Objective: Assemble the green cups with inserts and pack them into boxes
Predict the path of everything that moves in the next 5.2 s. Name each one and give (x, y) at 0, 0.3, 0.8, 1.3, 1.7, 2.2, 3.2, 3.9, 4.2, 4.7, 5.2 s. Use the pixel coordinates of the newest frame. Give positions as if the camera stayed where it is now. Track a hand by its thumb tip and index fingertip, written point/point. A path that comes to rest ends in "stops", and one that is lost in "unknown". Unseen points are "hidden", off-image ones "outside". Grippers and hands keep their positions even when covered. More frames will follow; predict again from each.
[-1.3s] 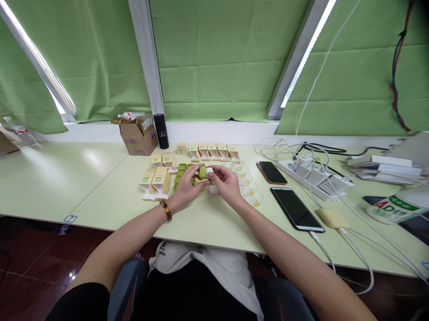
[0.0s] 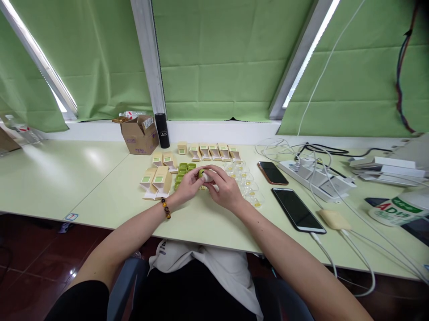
green lid with yellow loop: (201, 174) (201, 174) (200, 175) (201, 174) (199, 176) (199, 174) (208, 173) (203, 178) (201, 170) (195, 164) (193, 162)
white cylindrical insert: (206, 176) (206, 177) (207, 178) (207, 175) (204, 176) (203, 174) hidden hidden (207, 172) (201, 165) (198, 163)
clear plastic cup: (257, 202) (257, 202) (257, 202) (257, 202) (257, 202) (257, 202) (257, 202) (257, 202) (254, 202) (251, 201) (232, 184)
left hand: (208, 176)/(209, 167) (209, 176)/(208, 167) (209, 178)/(206, 166) (211, 178)/(209, 166) (211, 176)/(210, 169) (210, 175)/(210, 169) (206, 173)/(208, 167) (211, 186)/(211, 171) (207, 179)/(205, 164) (200, 170)/(197, 160) (198, 167)/(195, 158)
right hand: (207, 180)/(202, 171) (209, 180)/(202, 171) (211, 181)/(203, 172) (211, 180)/(203, 169) (208, 181)/(202, 168) (208, 181)/(201, 168) (207, 176)/(211, 165) (208, 173)/(212, 161) (229, 157)/(221, 168) (260, 200)/(255, 199) (232, 181)/(233, 182)

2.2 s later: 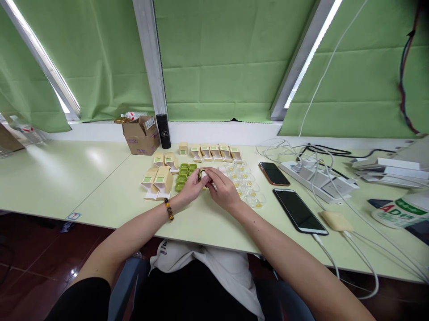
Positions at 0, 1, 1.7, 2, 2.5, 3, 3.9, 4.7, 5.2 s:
green lid with yellow loop: (200, 175) (209, 174) (204, 178) (202, 170) (196, 164) (194, 162) (192, 162) (199, 167) (203, 169)
white cylindrical insert: (204, 175) hidden hidden (208, 173) (202, 166) (200, 163) (198, 165) (205, 170) (208, 172)
clear plastic cup: (258, 203) (258, 203) (258, 203) (255, 203) (252, 202) (233, 184) (212, 178) (211, 174) (212, 174)
left hand: (211, 176)/(211, 170) (207, 173)/(209, 167) (212, 187)/(212, 171) (208, 179)/(206, 164) (201, 170)/(198, 160) (199, 167)/(196, 159) (198, 169)/(193, 157) (204, 175)/(200, 162) (207, 178)/(203, 165)
right hand: (209, 181)/(203, 169) (208, 176)/(212, 165) (209, 174)/(213, 162) (230, 157)/(222, 169) (261, 200)/(256, 200) (233, 181)/(234, 183) (204, 180)/(208, 166) (211, 170)/(213, 167) (213, 169)/(212, 168)

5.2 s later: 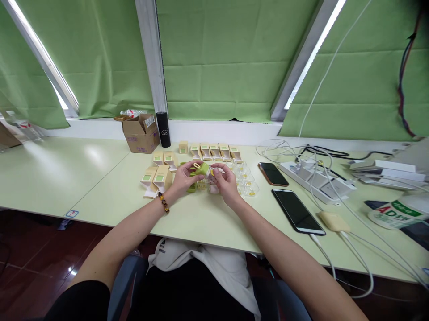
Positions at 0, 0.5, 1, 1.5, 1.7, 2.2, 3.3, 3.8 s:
green lid with yellow loop: (203, 169) (207, 167) (208, 169) (209, 166) (208, 166) (206, 168) (214, 164) (209, 165)
left hand: (206, 177)/(203, 164) (204, 174)/(203, 162) (204, 172)/(204, 166) (205, 172)/(201, 163) (206, 172)/(203, 164) (205, 170)/(202, 164) (199, 167)/(200, 168) (199, 165)/(198, 169)
right hand: (213, 169)/(212, 167) (216, 168)/(213, 167) (216, 168)/(214, 167) (217, 167)/(217, 164) (213, 169)/(215, 162) (205, 175)/(209, 161) (222, 166)/(218, 164) (215, 169)/(219, 162)

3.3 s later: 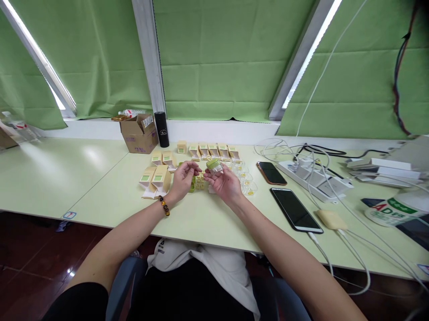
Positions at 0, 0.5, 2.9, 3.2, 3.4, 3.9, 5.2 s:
green lid with yellow loop: (212, 164) (207, 165) (206, 194) stops
clear plastic cup: (217, 169) (211, 170) (206, 201) stops
small yellow carton: (193, 151) (193, 151) (193, 150) (192, 148) (190, 145) (222, 151) (204, 159)
left hand: (197, 167)/(198, 168) (197, 165)/(196, 169) (200, 162)/(195, 166) (196, 155)/(195, 157) (193, 154)/(195, 152) (195, 188)/(210, 180) (199, 170)/(193, 157)
right hand: (220, 166)/(217, 164) (213, 169)/(217, 161) (221, 171)/(221, 161) (221, 171)/(221, 161) (221, 170)/(221, 160) (225, 156)/(223, 158) unknown

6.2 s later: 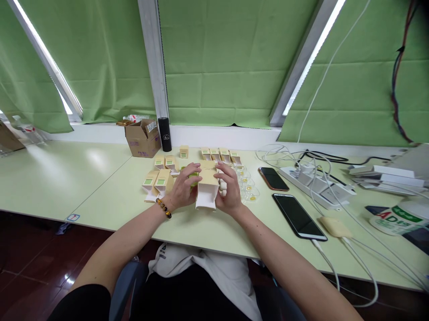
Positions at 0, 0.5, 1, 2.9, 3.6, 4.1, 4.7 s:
small yellow carton: (208, 181) (205, 167) (207, 168) (205, 167) stops
left hand: (202, 187)/(202, 180) (198, 175)/(195, 164) (202, 179)/(203, 168) unknown
right hand: (211, 186)/(214, 177) (208, 183)/(209, 169) (213, 178)/(210, 165) (210, 177)/(208, 167) stops

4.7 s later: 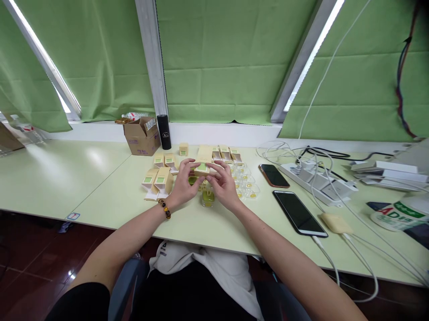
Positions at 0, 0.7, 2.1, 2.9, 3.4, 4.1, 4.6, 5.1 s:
green lid with yellow loop: (208, 196) (208, 196) (220, 169) (204, 179) (203, 187) (199, 194) stops
clear plastic cup: (208, 203) (208, 203) (216, 175) (199, 186) (201, 192) hidden hidden hidden
small yellow carton: (204, 162) (194, 163) (197, 194) (198, 198) stops
left hand: (204, 176)/(201, 165) (197, 168)/(189, 159) (198, 199)/(191, 177) (198, 187)/(203, 179) (189, 192)/(202, 177) (193, 190)/(202, 175) (195, 190)/(203, 175) (198, 188)/(201, 177)
right hand: (207, 176)/(206, 165) (207, 184)/(201, 191) (217, 175)/(219, 163) (202, 187)/(208, 172) (202, 194)/(203, 183) (201, 191)/(202, 193) (200, 192)/(200, 196) (209, 186)/(209, 174)

